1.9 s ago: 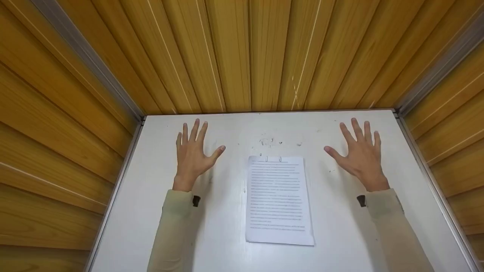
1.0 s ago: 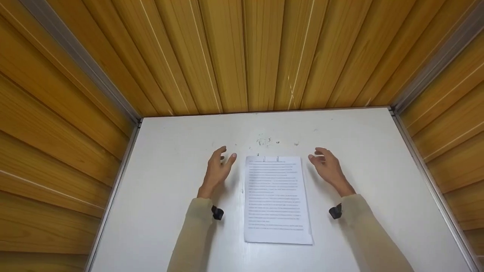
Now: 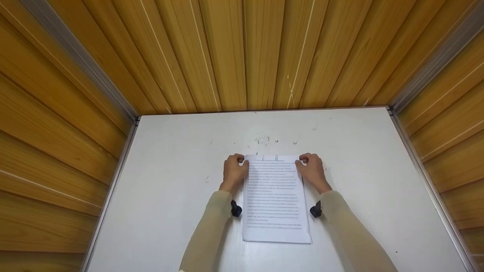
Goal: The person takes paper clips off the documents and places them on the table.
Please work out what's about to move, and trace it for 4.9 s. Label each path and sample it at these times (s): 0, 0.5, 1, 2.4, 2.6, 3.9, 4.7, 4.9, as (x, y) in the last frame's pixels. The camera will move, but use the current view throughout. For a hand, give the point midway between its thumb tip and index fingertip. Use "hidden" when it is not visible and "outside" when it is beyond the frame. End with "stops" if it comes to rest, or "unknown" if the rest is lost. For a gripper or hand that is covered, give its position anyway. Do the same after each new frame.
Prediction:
right hand: (302, 162) (302, 162) (300, 161) (295, 153) (289, 154) (279, 159) stops

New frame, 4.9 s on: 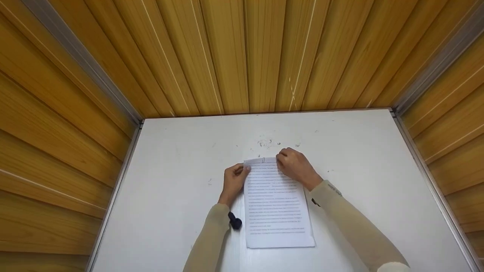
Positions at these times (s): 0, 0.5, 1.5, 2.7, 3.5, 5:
dark green paper clip: (277, 159) (277, 159) (280, 157) (280, 156) (305, 152) (316, 166)
right hand: (283, 161) (283, 160) (284, 156) (284, 156) (309, 150) (320, 165)

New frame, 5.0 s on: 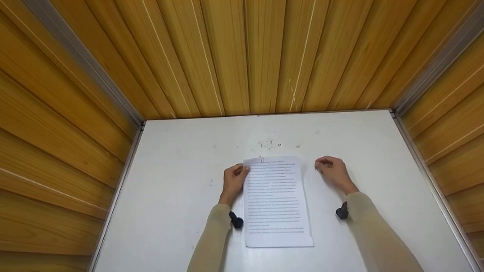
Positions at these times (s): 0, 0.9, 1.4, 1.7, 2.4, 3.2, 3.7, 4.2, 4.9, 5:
right hand: (321, 166) (307, 153) (290, 153) (278, 156) (266, 161) (266, 162) (267, 161) stops

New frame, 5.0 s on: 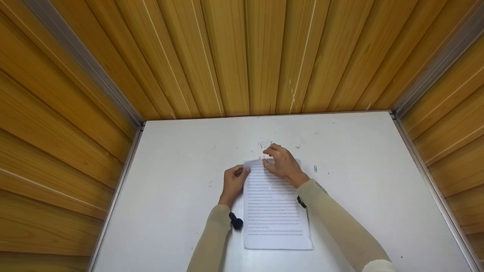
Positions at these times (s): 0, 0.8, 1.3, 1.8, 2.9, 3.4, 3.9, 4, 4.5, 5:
pink paper clip: (263, 159) (263, 159) (264, 159) (264, 159) (270, 151) (286, 153) (313, 159) (317, 161) (320, 168) (320, 168)
right hand: (267, 159) (267, 159) (267, 159) (267, 159) (274, 151) (290, 152) (318, 157) (321, 159) (324, 166) (324, 167)

